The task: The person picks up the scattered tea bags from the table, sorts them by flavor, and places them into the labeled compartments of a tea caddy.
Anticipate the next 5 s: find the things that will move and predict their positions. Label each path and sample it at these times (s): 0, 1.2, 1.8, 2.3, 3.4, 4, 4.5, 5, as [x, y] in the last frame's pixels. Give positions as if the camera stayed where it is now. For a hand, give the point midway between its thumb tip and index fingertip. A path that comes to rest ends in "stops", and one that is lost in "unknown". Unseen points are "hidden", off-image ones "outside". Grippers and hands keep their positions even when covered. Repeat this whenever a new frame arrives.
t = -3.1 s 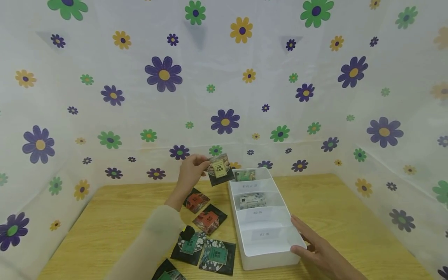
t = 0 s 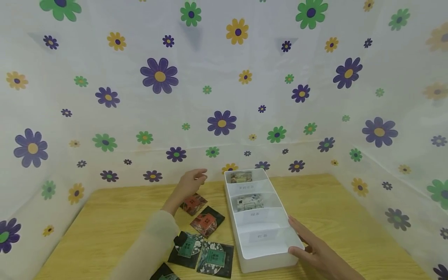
red-labeled tea bag: [193, 204] [192, 205] [189, 205] [182, 208] [179, 209] stops
left hand: [208, 172] [194, 195] [195, 201] [185, 205] [179, 198] [183, 203] [178, 206] [180, 201]

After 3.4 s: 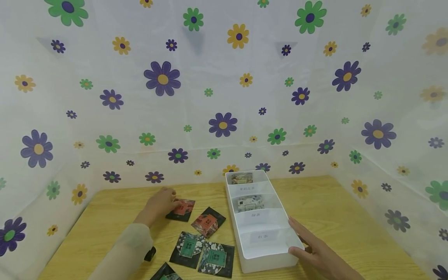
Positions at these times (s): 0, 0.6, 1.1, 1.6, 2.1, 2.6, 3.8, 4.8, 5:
red-labeled tea bag: [181, 209] [180, 210] [180, 210] [179, 210] [180, 210] [179, 202] [243, 216] [263, 232] [265, 236]
left hand: [181, 199] [184, 204] [179, 207] [182, 202] [180, 208] [180, 193] [239, 204] [259, 219] [261, 223]

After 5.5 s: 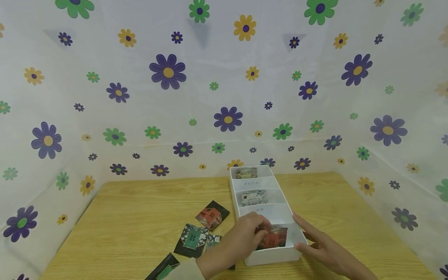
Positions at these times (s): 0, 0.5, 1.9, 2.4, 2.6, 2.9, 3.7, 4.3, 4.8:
red-labeled tea bag: [212, 215] [212, 215] [212, 215] [212, 215] [213, 216] [212, 215] [211, 208] [211, 206] [213, 205]
left hand: [270, 229] [269, 229] [224, 198] [213, 203] [213, 207] [215, 212] [204, 205] [205, 204] [210, 202]

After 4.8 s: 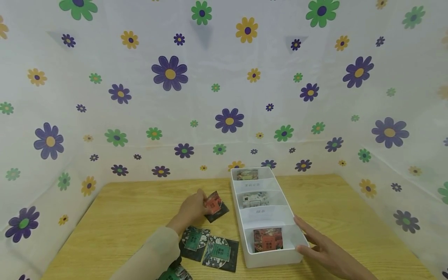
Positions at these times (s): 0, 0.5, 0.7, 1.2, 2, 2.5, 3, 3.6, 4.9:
red-labeled tea bag: [214, 206] [209, 199] [207, 195] [220, 198] [257, 213] [269, 230] [272, 239] [272, 241] [270, 242]
left hand: [211, 203] [207, 193] [204, 188] [216, 189] [251, 203] [264, 217] [268, 229] [265, 229] [204, 217]

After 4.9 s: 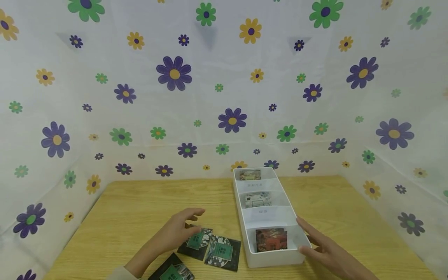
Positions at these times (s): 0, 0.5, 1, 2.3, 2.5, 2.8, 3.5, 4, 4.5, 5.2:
green-labeled tea bag: [195, 241] [195, 240] [195, 239] [189, 212] [194, 204] [206, 192] [231, 174] [244, 171] [254, 180] [257, 186]
left hand: [207, 216] [202, 226] [200, 230] [187, 200] [192, 192] [202, 181] [226, 164] [239, 162] [250, 171] [255, 180]

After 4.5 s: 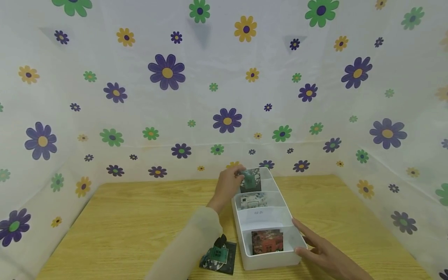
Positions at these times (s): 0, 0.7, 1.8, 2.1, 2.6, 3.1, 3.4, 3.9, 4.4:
green-labeled tea bag: outside outside outside outside outside outside outside outside [164, 276]
left hand: [246, 171] [250, 180] [229, 178] [217, 185] [191, 204] [175, 226] [169, 237] [164, 258] unknown

